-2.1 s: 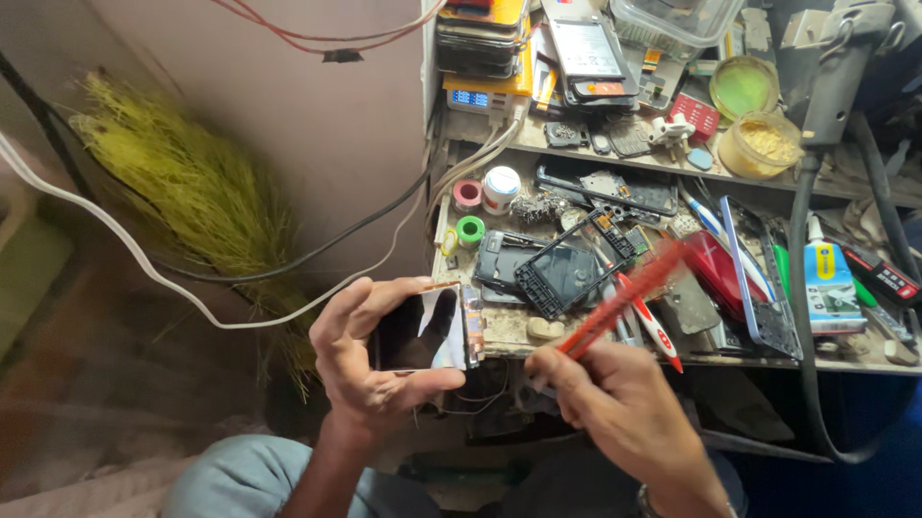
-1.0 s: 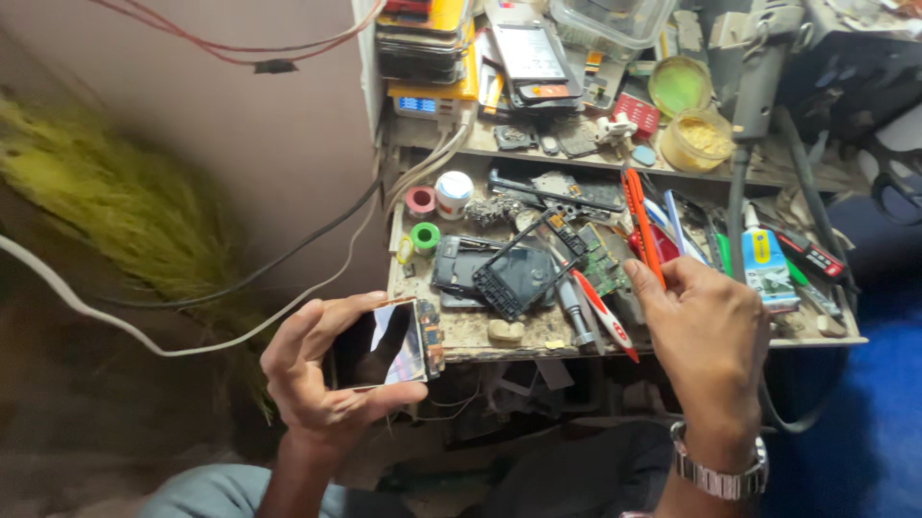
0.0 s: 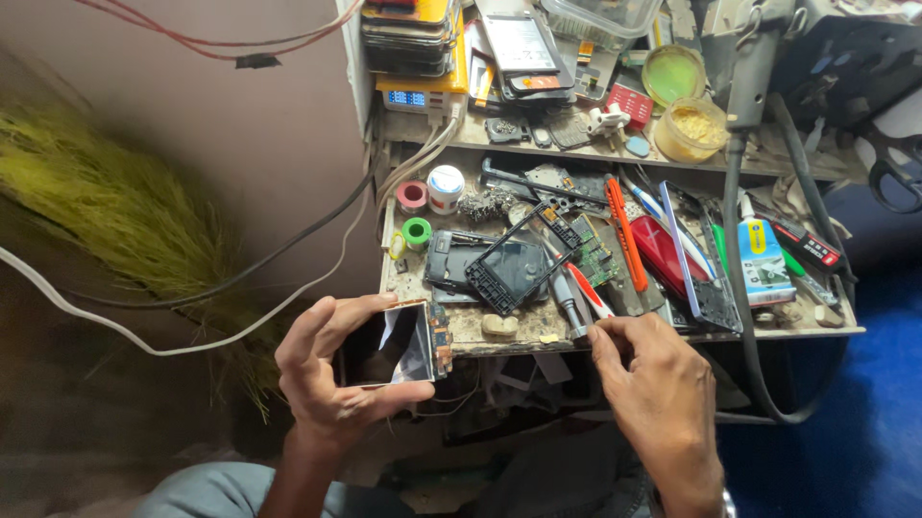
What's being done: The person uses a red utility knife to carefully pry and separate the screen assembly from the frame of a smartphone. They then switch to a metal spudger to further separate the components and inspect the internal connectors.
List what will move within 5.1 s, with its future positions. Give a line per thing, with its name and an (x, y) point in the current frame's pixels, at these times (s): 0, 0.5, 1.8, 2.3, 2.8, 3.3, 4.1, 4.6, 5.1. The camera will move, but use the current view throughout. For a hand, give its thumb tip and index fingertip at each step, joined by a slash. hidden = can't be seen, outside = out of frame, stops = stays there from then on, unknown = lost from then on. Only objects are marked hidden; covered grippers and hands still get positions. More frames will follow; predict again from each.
phone screen assembly with circuit board: (392, 345) (394, 340) (397, 339) (397, 339) (403, 339) (422, 340) (432, 332) (417, 329) (417, 329)
metal spudger: (575, 294) (580, 304) (665, 351) (680, 305) (689, 291) (684, 296) (686, 295) (675, 294) (699, 290)
left hand: (437, 392)/(322, 300) (436, 382)/(327, 294) (438, 375)/(331, 293) (440, 374)/(340, 297) (444, 376)/(350, 295) (463, 390)/(412, 288) (477, 370)/(440, 291) (548, 316)/(551, 304) (532, 298)/(541, 279)
right hand: (595, 332)/(607, 330) (596, 347)/(612, 349) (691, 355)/(684, 354) (631, 296)/(618, 298) (645, 284)/(624, 291) (639, 287)/(635, 285) (624, 286)/(623, 286) (603, 287)/(612, 290) (637, 276)/(644, 278)

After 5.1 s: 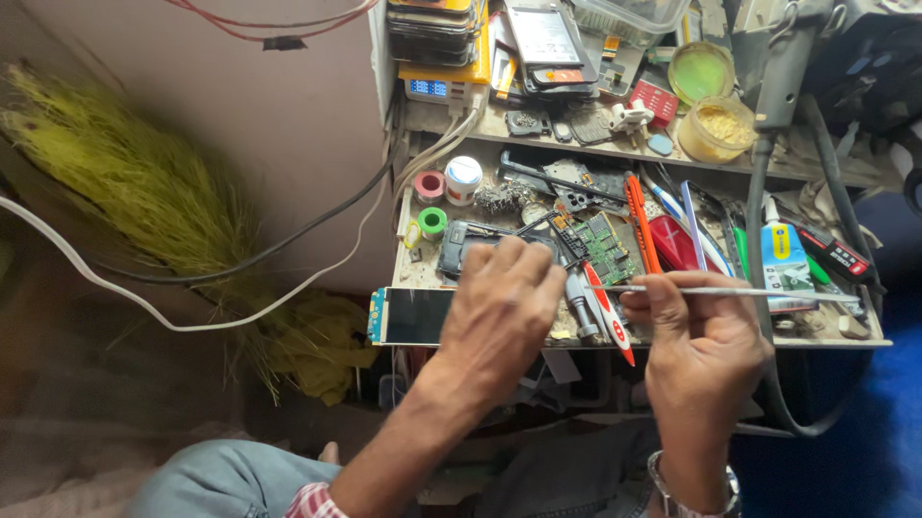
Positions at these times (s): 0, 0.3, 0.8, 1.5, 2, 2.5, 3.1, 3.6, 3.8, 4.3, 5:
metal spudger: (716, 291) (831, 139) outside hidden hidden hidden hidden hidden hidden (683, 250) hidden
left hand: (543, 291)/(553, 272) (652, 415)/(645, 390) outside outside outside (782, 515)/(801, 471) outside outside outside/(644, 498) (694, 282)/(732, 294) outside
right hand: (652, 273)/(659, 276) (792, 132)/(784, 140) outside outside outside outside (888, 92)/(884, 91) (878, 238)/(870, 228) (851, 283)/(841, 272) (655, 374)/(673, 363) outside

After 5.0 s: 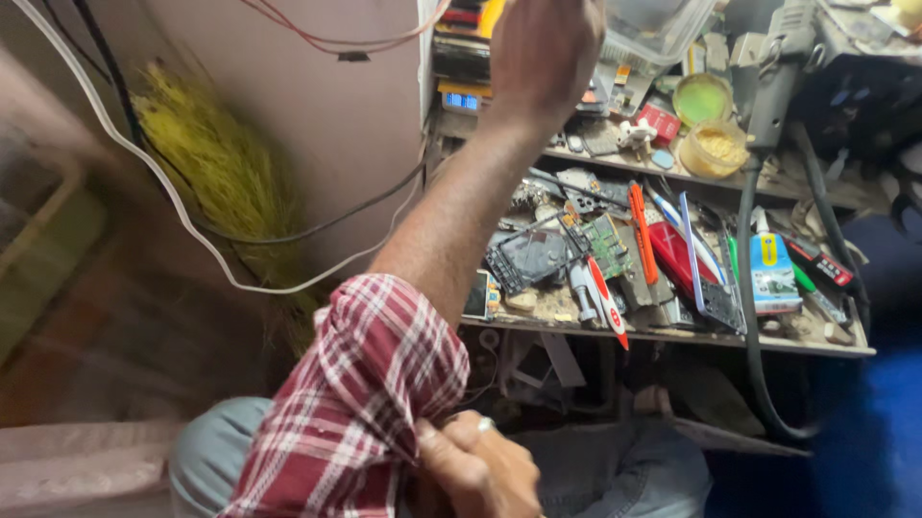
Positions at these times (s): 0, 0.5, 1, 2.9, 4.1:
phone screen assembly with circuit board: (480, 295) (480, 295) (480, 295) (480, 295) (444, 282)
left hand: (585, 2)/(577, 3) (577, 26)/(575, 40) (579, 31)/(573, 44) (608, 54)/(599, 64) (436, 314)/(439, 230)
right hand: (364, 431)/(412, 392) (376, 437)/(383, 428) (448, 419)/(465, 368) (525, 428)/(528, 375) (620, 393)/(597, 398)

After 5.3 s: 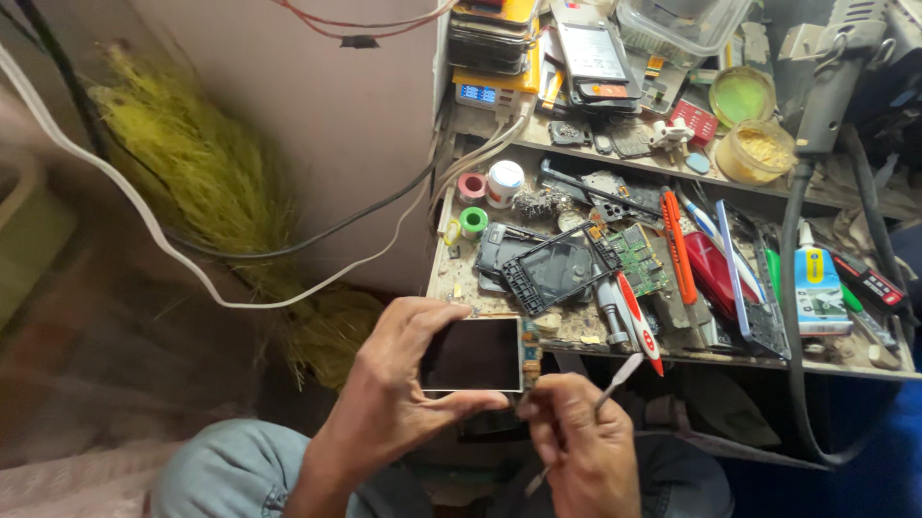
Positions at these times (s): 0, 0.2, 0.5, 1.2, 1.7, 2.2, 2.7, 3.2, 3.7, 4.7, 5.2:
phone screen assembly with circuit board: (471, 355) (455, 349) (446, 347) (451, 355) (452, 361) (454, 367) (459, 377) (467, 386) (470, 394) (478, 414) (477, 419)
metal spudger: (588, 417) (650, 433) (631, 396) (604, 398) (589, 394) (599, 414) (630, 363) (607, 359) (604, 350) (588, 342) (592, 344)
left hand: (496, 401)/(464, 305) (479, 395)/(445, 304) (468, 392)/(439, 304) (474, 404)/(448, 311) (482, 402)/(448, 315) (482, 403)/(449, 319) (485, 415)/(456, 330) (495, 430)/(463, 337) (496, 439)/(468, 344) (490, 466)/(477, 362) (486, 472)/(476, 368)
right hand: (581, 380)/(549, 388) (690, 384)/(624, 395) (649, 394)/(610, 381) (572, 387)/(564, 374) (563, 384)/(557, 378) (563, 396)/(567, 387) (589, 358)/(584, 352) (575, 357)/(563, 350) (575, 350)/(563, 345) (564, 352)/(557, 352) (555, 358)/(551, 357)

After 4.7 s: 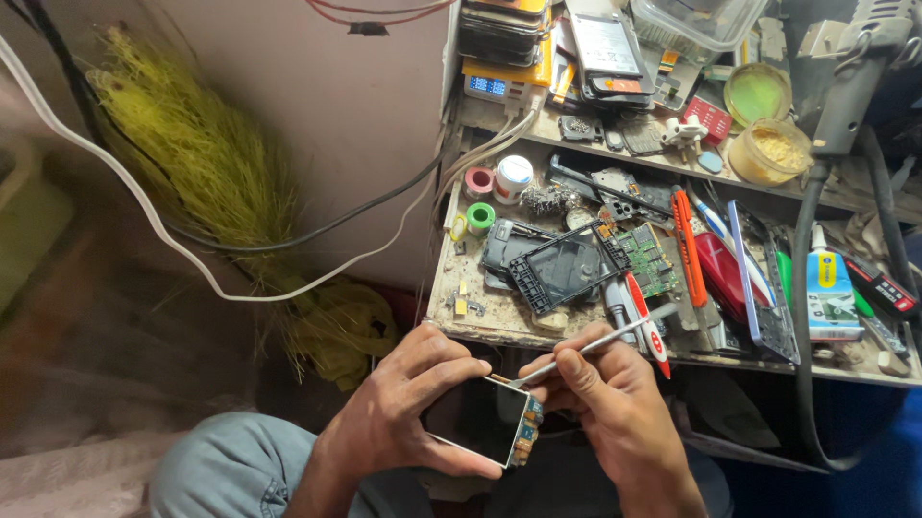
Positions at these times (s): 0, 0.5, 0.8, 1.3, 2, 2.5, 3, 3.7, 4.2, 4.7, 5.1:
phone screen assembly with circuit board: (481, 417) (478, 423) (481, 426) (480, 383) (468, 366) (469, 371) (469, 372) (467, 373) stops
metal spudger: (594, 345) (598, 348) (600, 346) (617, 352) (617, 411) (624, 429) (621, 396) (618, 369) (611, 388) (620, 406) (611, 386)
left hand: (493, 472)/(482, 366) (489, 477)/(481, 373) (491, 483)/(485, 373) (500, 454)/(445, 289) (500, 426)/(446, 277) (496, 432)/(458, 295) (495, 434)/(458, 297) (490, 432)/(456, 298) (485, 426)/(449, 291) stops
right hand: (570, 356)/(562, 355) (560, 362)/(556, 361) (560, 362)/(555, 362) (588, 355)/(579, 352) (562, 397)/(571, 385) (555, 397)/(567, 386) (550, 387)/(563, 379) (551, 374)/(555, 367) (539, 380)/(550, 372) (555, 387)/(565, 378) (542, 379)/(550, 371)

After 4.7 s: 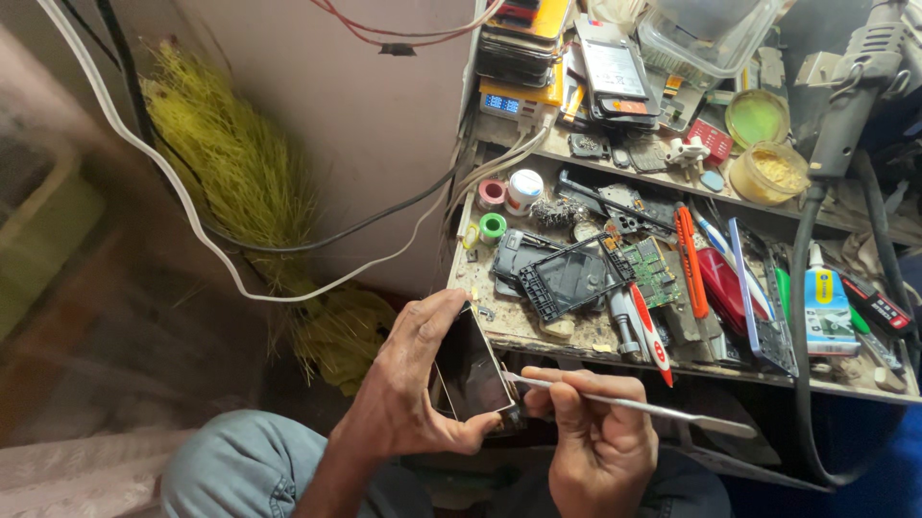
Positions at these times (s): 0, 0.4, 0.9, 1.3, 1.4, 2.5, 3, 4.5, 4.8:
metal spudger: (622, 403) (614, 384) (606, 420) (620, 390) (618, 387) (599, 400) (609, 366) (590, 383) (633, 366)
left hand: (489, 420)/(458, 290) (486, 425)/(461, 292) (485, 426)/(460, 292) (484, 430)/(463, 296) (484, 430)/(465, 295) (484, 435)/(467, 300) (485, 433)/(469, 299) (485, 443)/(461, 303) (487, 441)/(459, 302)
right hand: (560, 385)/(570, 377) (548, 377)/(556, 370) (526, 393)/(541, 382) (552, 379)/(563, 372) (552, 375)/(561, 367) (520, 377)/(533, 365) (534, 366)/(541, 357) (521, 364)/(525, 355) (566, 359)/(569, 348)

